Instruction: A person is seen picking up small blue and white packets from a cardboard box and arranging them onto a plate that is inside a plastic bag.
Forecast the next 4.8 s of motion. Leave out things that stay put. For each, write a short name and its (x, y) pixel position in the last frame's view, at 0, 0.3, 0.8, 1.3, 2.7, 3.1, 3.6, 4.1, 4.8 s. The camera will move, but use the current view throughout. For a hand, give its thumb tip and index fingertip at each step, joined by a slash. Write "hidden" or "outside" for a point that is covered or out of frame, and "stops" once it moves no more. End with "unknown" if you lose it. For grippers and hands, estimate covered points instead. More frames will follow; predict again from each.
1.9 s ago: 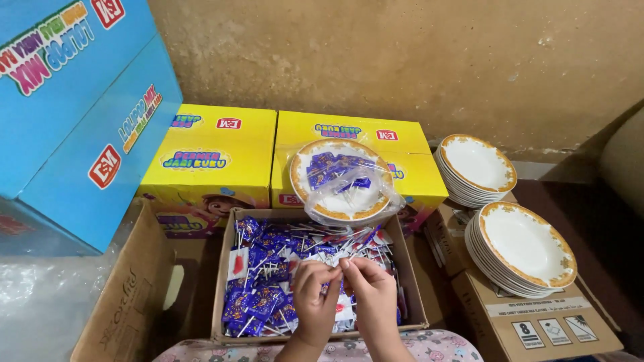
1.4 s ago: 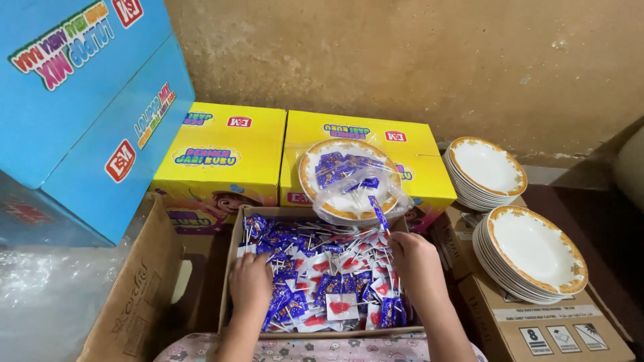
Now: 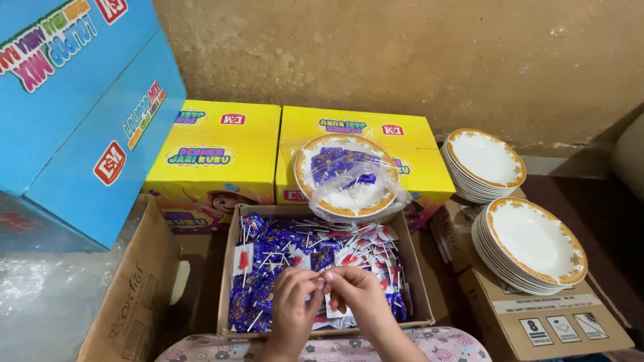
blue and white lollipop packet: (325, 274) (343, 296) (345, 299) (360, 305) hidden hidden hidden hidden hidden
blue and white lollipop packet: hidden hidden hidden hidden hidden (323, 267) (352, 252) (377, 213) hidden
left hand: (328, 287)/(320, 285) (345, 300)/(344, 297) (346, 305)/(346, 304) (367, 300)/(368, 299) (266, 267)/(269, 257) (327, 308)/(331, 298) (333, 300)/(345, 290) (332, 261)/(335, 263) (290, 270)/(292, 263)
right hand: (325, 275)/(320, 283) (345, 291)/(348, 299) (342, 304)/(347, 315) (361, 304)/(359, 294) (346, 215)/(345, 211) (330, 290)/(322, 290) (343, 278)/(341, 283) (406, 231)/(402, 228) (354, 192)/(351, 201)

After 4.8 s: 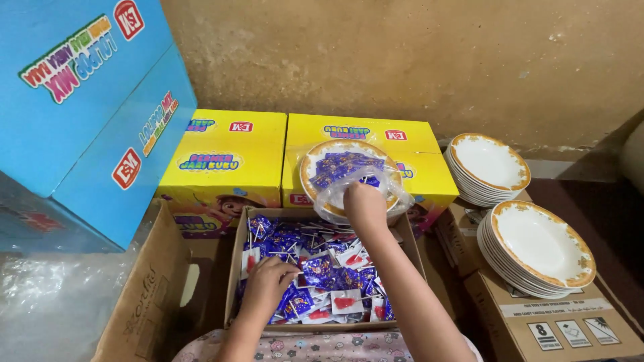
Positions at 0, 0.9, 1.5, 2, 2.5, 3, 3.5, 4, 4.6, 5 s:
blue and white lollipop packet: (317, 269) (375, 241) (359, 223) (363, 176) hidden hidden hidden hidden hidden hidden
blue and white lollipop packet: hidden hidden hidden (349, 280) (345, 279) (355, 258) (381, 198) (370, 174) hidden hidden
blue and white lollipop packet: hidden hidden hidden hidden hidden hidden hidden (318, 267) (305, 255) (332, 245)
left hand: (297, 277)/(299, 269) (369, 269)/(368, 270) (360, 308)/(356, 311) (340, 292)/(340, 293) (333, 282)/(334, 277) (352, 270)/(357, 273) (328, 272)/(336, 269) (310, 267)/(310, 262) (288, 261)/(289, 259) (303, 253)/(315, 253)
right hand: (358, 200)/(356, 208) (365, 266)/(363, 264) (380, 232)/(376, 228) (380, 197)/(377, 199) (371, 201)/(363, 186) (362, 273)/(359, 265) (409, 215)/(408, 212) (372, 192)/(370, 203) (346, 225)/(348, 229) (364, 264)/(362, 261)

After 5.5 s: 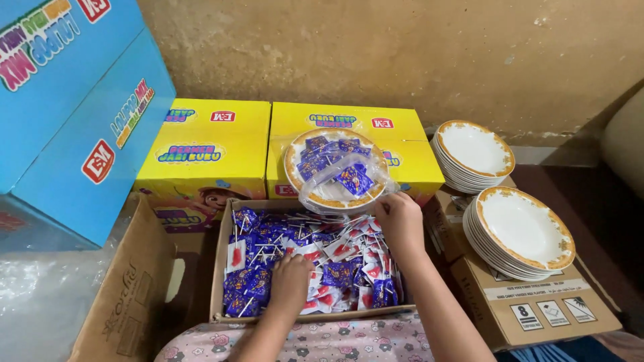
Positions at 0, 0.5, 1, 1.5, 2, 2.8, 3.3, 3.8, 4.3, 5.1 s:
blue and white lollipop packet: (353, 180) (334, 174) hidden hidden hidden hidden hidden hidden hidden hidden
blue and white lollipop packet: hidden hidden (339, 228) (377, 204) hidden hidden hidden hidden hidden hidden
blue and white lollipop packet: hidden hidden hidden hidden hidden (342, 242) (358, 211) hidden hidden hidden
blue and white lollipop packet: hidden hidden hidden hidden hidden hidden (313, 257) (312, 254) (311, 254) (331, 228)
left hand: (308, 271)/(315, 270) (314, 269)/(317, 268) (327, 260)/(326, 255) (330, 260)/(338, 254) (325, 266)/(328, 261) (317, 257)/(316, 254) (326, 267)/(332, 261) (326, 267)/(329, 259) (333, 270)/(341, 262) (318, 242)/(317, 246)
right hand: (383, 208)/(382, 218) (339, 182)/(343, 191) (348, 258)/(348, 258) (380, 232)/(383, 228) (360, 180)/(354, 185) (347, 264)/(344, 272) (367, 236)/(364, 232) (352, 179)/(348, 191) (367, 201)/(362, 191) (336, 253)/(334, 248)

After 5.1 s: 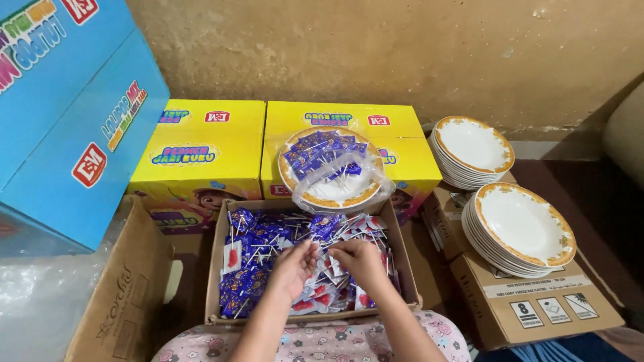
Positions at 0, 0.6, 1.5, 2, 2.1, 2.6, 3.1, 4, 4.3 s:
blue and white lollipop packet: (324, 227) (351, 209) hidden hidden hidden hidden hidden hidden hidden
blue and white lollipop packet: hidden hidden hidden hidden hidden (307, 263) (340, 205) (316, 190) (316, 190)
left hand: (310, 242)/(310, 246) (333, 274)/(341, 269) (330, 274)/(339, 269) (317, 275)/(318, 252) (315, 280)/(316, 262) (297, 260)/(303, 255) (294, 258)/(297, 248) (300, 264)/(301, 252) (329, 272)/(333, 269)
right hand: (329, 252)/(327, 248) (360, 233)/(359, 236) (351, 175)/(348, 169) (369, 231)/(359, 229) (361, 237)/(353, 234) (317, 273)/(316, 254) (358, 214)/(352, 204) (343, 219)/(336, 214) (361, 232)/(351, 227)

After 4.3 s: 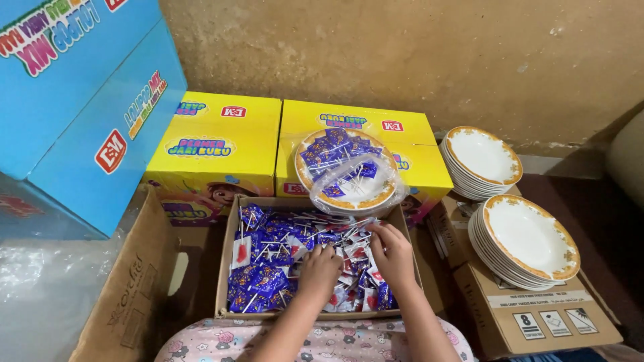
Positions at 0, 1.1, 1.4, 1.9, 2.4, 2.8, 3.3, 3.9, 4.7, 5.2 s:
blue and white lollipop packet: hidden hidden hidden hidden (354, 250) (385, 217) (348, 190) (351, 192) (351, 192) hidden
blue and white lollipop packet: hidden hidden hidden hidden hidden hidden hidden (320, 256) (389, 184) (355, 185)
left hand: (338, 272)/(342, 270) (311, 253)/(319, 247) (316, 256)/(324, 250) (329, 270)/(333, 260) (317, 272)/(318, 256) (314, 269)/(319, 254) (323, 275)/(321, 258) (321, 268)/(312, 243) (329, 264)/(337, 254) (330, 265)/(337, 254)
right hand: (374, 235)/(364, 229) (369, 201)/(369, 200) (339, 196)/(341, 195) (357, 233)/(352, 229) (352, 270)/(355, 277) (395, 212)/(398, 202) (353, 186)/(359, 195) (356, 241)/(351, 233) (392, 200)/(394, 178) (361, 187)/(363, 186)

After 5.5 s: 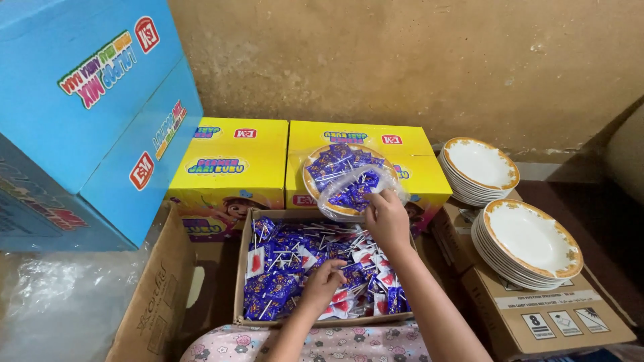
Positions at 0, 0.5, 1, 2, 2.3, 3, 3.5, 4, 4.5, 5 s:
blue and white lollipop packet: hidden (347, 274) (361, 271) (356, 199) (359, 197) hidden hidden hidden hidden hidden
blue and white lollipop packet: hidden hidden hidden hidden hidden hidden (334, 269) (382, 195) stops
left hand: (340, 273)/(346, 264) (342, 283)/(344, 267) (353, 279)/(358, 271) (334, 293)/(342, 287) (351, 291)/(338, 287) (324, 269)/(325, 270) (321, 262)/(330, 265) (325, 269)/(333, 269) (343, 291)/(344, 276) (341, 295)/(345, 288)
right hand: (372, 205)/(365, 197) (364, 273)/(365, 275) (367, 259)/(366, 258) (364, 206)/(360, 203) (353, 210)/(351, 200) (349, 279)/(339, 258) (336, 285)/(333, 274) (390, 208)/(389, 200) (387, 231)/(376, 226) (360, 282)/(348, 272)

